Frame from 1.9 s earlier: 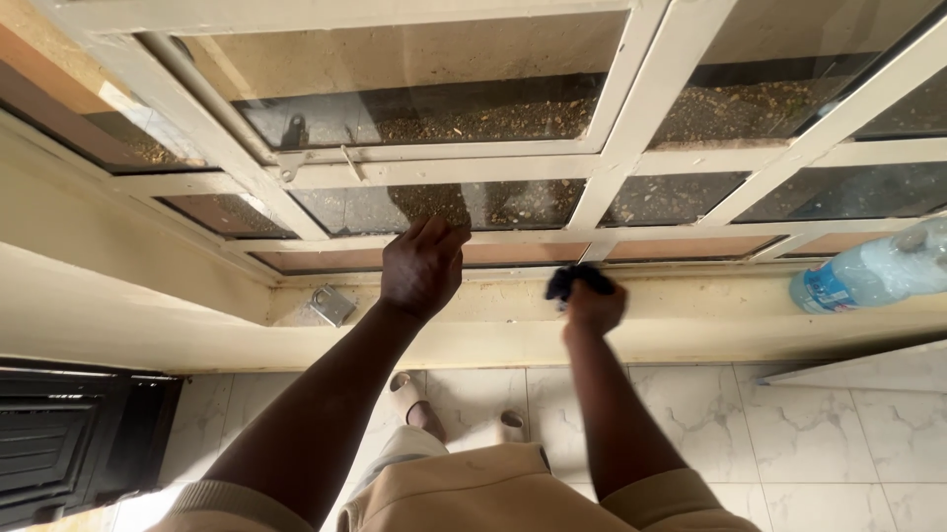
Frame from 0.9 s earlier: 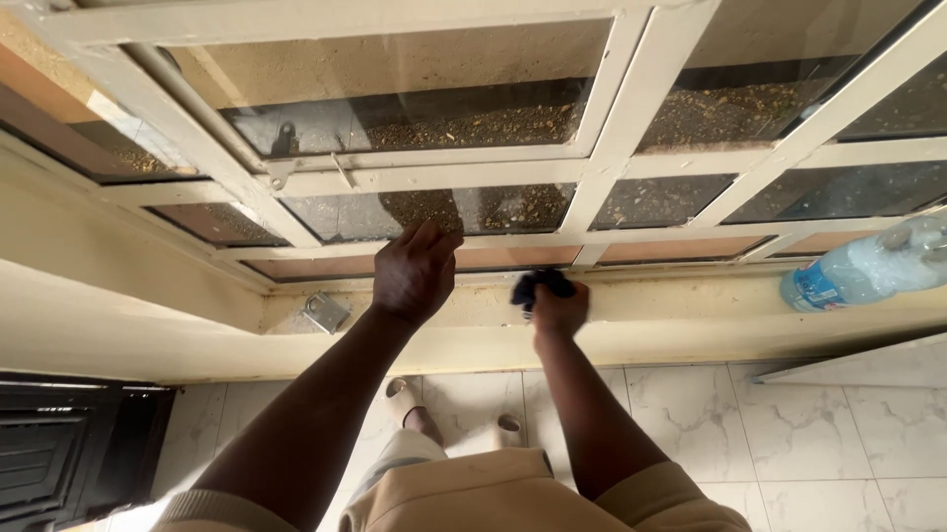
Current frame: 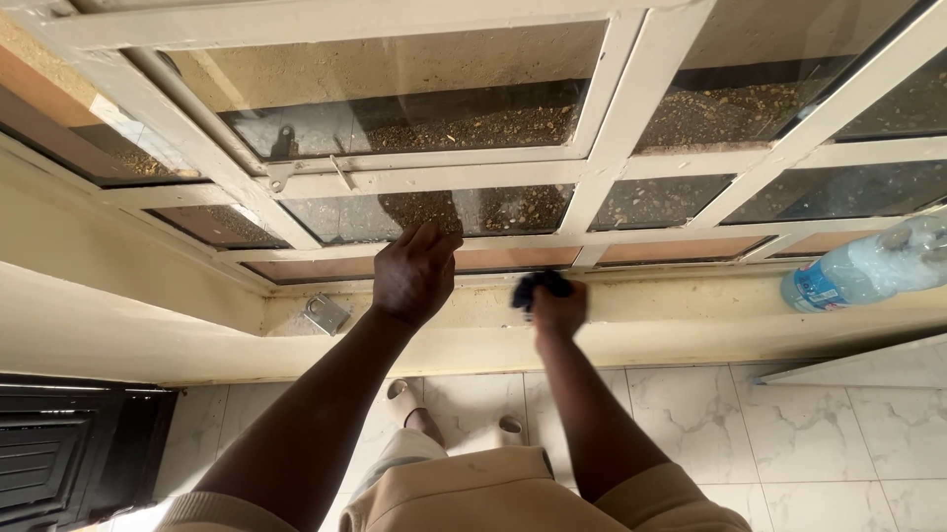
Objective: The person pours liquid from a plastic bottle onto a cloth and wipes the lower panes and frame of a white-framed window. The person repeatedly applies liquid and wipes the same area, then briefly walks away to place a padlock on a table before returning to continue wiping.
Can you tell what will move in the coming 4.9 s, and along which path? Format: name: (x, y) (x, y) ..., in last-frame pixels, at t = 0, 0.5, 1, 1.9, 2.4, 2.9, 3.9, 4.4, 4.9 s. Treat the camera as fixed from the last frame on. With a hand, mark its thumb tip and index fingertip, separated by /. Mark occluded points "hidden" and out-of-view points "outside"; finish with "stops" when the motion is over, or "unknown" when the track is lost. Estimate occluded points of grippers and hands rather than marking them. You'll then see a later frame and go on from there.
dark cloth: (539, 288) (536, 287) (537, 286) (496, 333) (499, 342) (492, 348) (492, 342) (480, 338) (553, 288)
left hand: (441, 246)/(456, 244) (441, 247)/(455, 245) (441, 246)/(455, 245) (479, 309)/(450, 286) (496, 328)/(488, 306) (483, 315)/(482, 311) (477, 297)/(479, 298) (477, 303)/(468, 305) (421, 262)/(429, 243)
right hand: (533, 292)/(553, 286) (532, 288)/(552, 284) (530, 286)/(554, 281) (492, 336)/(506, 308) (506, 321)/(514, 318) (500, 321)/(507, 324) (515, 308)/(496, 324) (479, 334)/(489, 321) (549, 295)/(555, 282)

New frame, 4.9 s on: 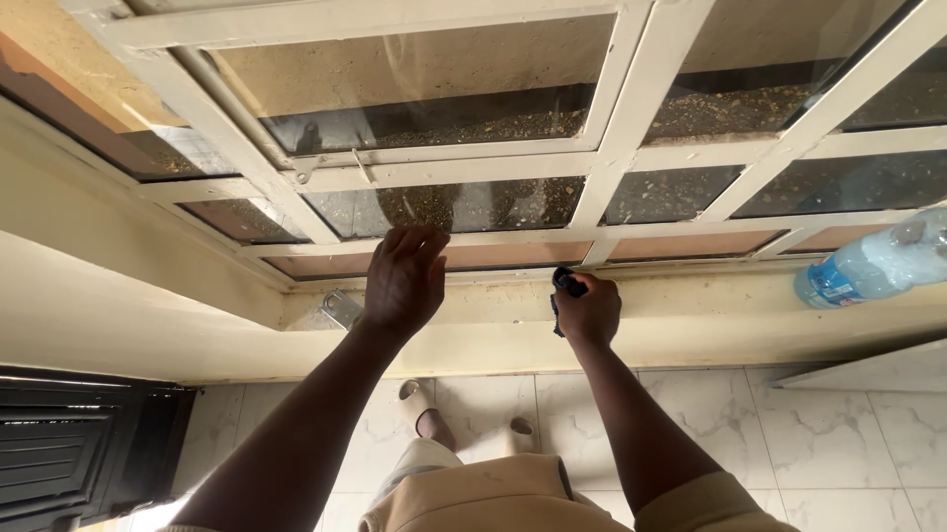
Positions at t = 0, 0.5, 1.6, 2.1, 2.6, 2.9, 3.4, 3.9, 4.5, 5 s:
dark cloth: (565, 288) (550, 281) (521, 283) (511, 290) (510, 290) (520, 292) (518, 288) (532, 288) (537, 287) (579, 307)
left hand: (438, 259)/(447, 241) (432, 257)/(444, 241) (433, 260)/(448, 245) (431, 260)/(446, 249) (408, 268)/(421, 252) (417, 262)/(431, 250) (409, 254)/(421, 248) stops
right hand: (562, 295)/(567, 282) (542, 300)/(549, 283) (520, 300)/(521, 291) (514, 304)/(511, 298) (511, 306)/(511, 296) (520, 306)/(518, 299) (514, 303)/(518, 299) (530, 304)/(533, 295) (533, 305)/(537, 295) (596, 295)/(591, 282)

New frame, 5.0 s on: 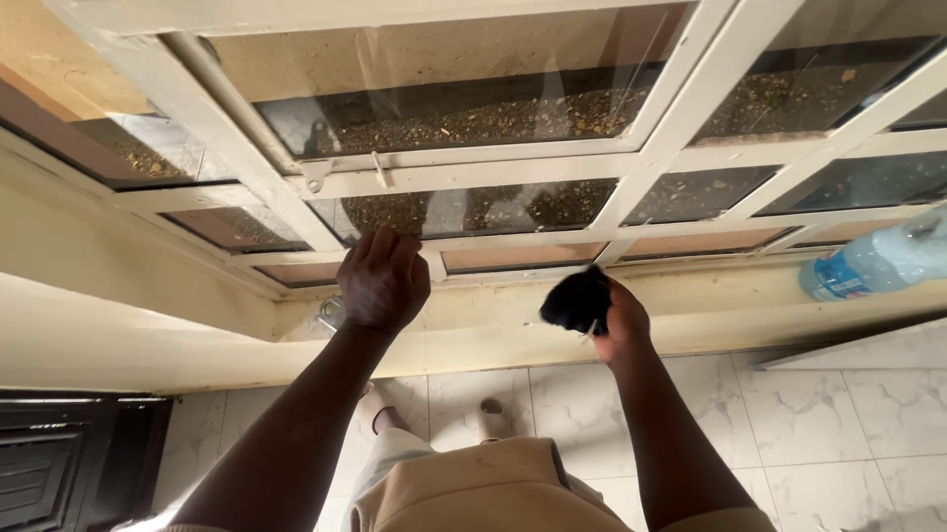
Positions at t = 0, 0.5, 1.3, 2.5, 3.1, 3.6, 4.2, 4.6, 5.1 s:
dark cloth: (576, 300) (574, 299) (528, 283) (563, 271) (547, 273) (532, 275) (550, 274) (486, 284) (510, 289)
right hand: (594, 287)/(587, 274) (547, 315)/(596, 286) (518, 275)/(523, 285) (566, 265)/(580, 271) (548, 273)/(574, 271) (532, 273)/(557, 270) (550, 272)/(573, 264) (489, 294)/(488, 274) (520, 303)/(509, 293)

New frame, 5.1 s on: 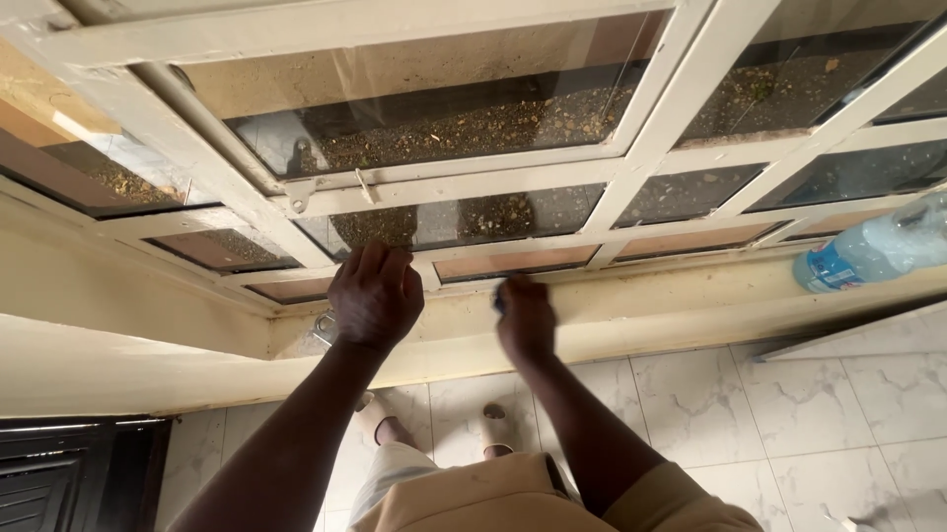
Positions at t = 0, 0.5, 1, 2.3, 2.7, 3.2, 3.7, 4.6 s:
dark cloth: (502, 297) (542, 290) (558, 284) (569, 285) (546, 278) (444, 301) (490, 293) (482, 328)
left hand: (396, 266)/(407, 263) (395, 266)/(404, 264) (392, 266)/(400, 263) (395, 264)/(405, 262) (398, 266)/(412, 263) (397, 270)/(410, 266) (403, 273)/(410, 271) (483, 321)/(485, 316)
right hand: (512, 311)/(501, 300) (550, 305)/(545, 290) (557, 302)/(572, 269) (571, 292)/(580, 276) (533, 280)/(554, 276) (445, 299)/(455, 296) (466, 293)/(479, 284) (840, 289)/(914, 303)

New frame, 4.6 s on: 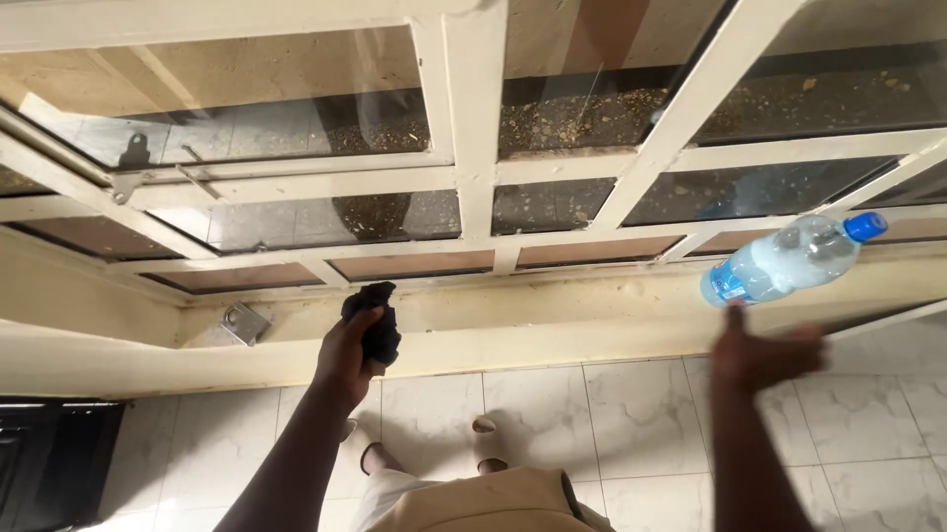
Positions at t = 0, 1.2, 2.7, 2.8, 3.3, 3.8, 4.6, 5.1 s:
dark cloth: (373, 322) (345, 348) (308, 367) (307, 368) (318, 373) (318, 377) (293, 382) (253, 404)
plastic bottle with blue cap: (789, 260) (649, 281) (484, 354) (485, 349) (468, 347) (519, 351) (480, 361) (361, 353)
left hand: (371, 315)/(380, 311) (349, 331)/(342, 344) (310, 346)/(310, 355) (310, 346)/(310, 355) (317, 356)/(321, 364) (318, 359)/(320, 368) (290, 362)/(296, 373) (246, 385)/(257, 394)
right hand: (741, 305)/(805, 322) (637, 285)/(650, 274) (455, 341)/(452, 335) (456, 337)/(453, 330) (442, 333)/(447, 326) (495, 337)/(498, 328) (452, 343)/(462, 331) (321, 342)/(334, 329)

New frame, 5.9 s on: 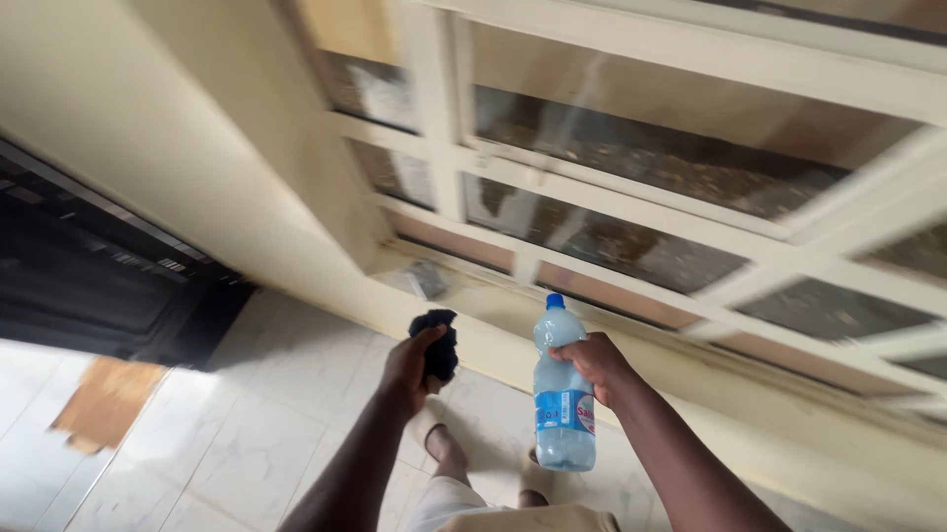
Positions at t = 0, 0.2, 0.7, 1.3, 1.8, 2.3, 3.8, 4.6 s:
dark cloth: (436, 344) (486, 336) (577, 349) (553, 344) (491, 341) (492, 347) (465, 330) (300, 303)
plastic bottle with blue cap: (562, 386) (642, 434) (825, 514) (641, 446) (645, 358) (699, 351) (763, 391) (763, 391)
silver padlock: (425, 278) (425, 278) (425, 278) (425, 278) (425, 278) (425, 278) (425, 278) (374, 289)
left hand: (446, 327)/(442, 339) (500, 322)/(490, 332) (596, 337)/(576, 343) (572, 330)/(554, 336) (504, 327)/(490, 336) (506, 333)/(492, 341) (467, 319)/(472, 320) (308, 283)/(311, 291)
right hand: (555, 357)/(560, 352) (648, 402)/(653, 400) (856, 491)/(866, 501) (651, 413)/(651, 407) (652, 378)/(655, 361) (693, 357)/(715, 351) (619, 390)/(627, 392) (397, 311)/(397, 284)

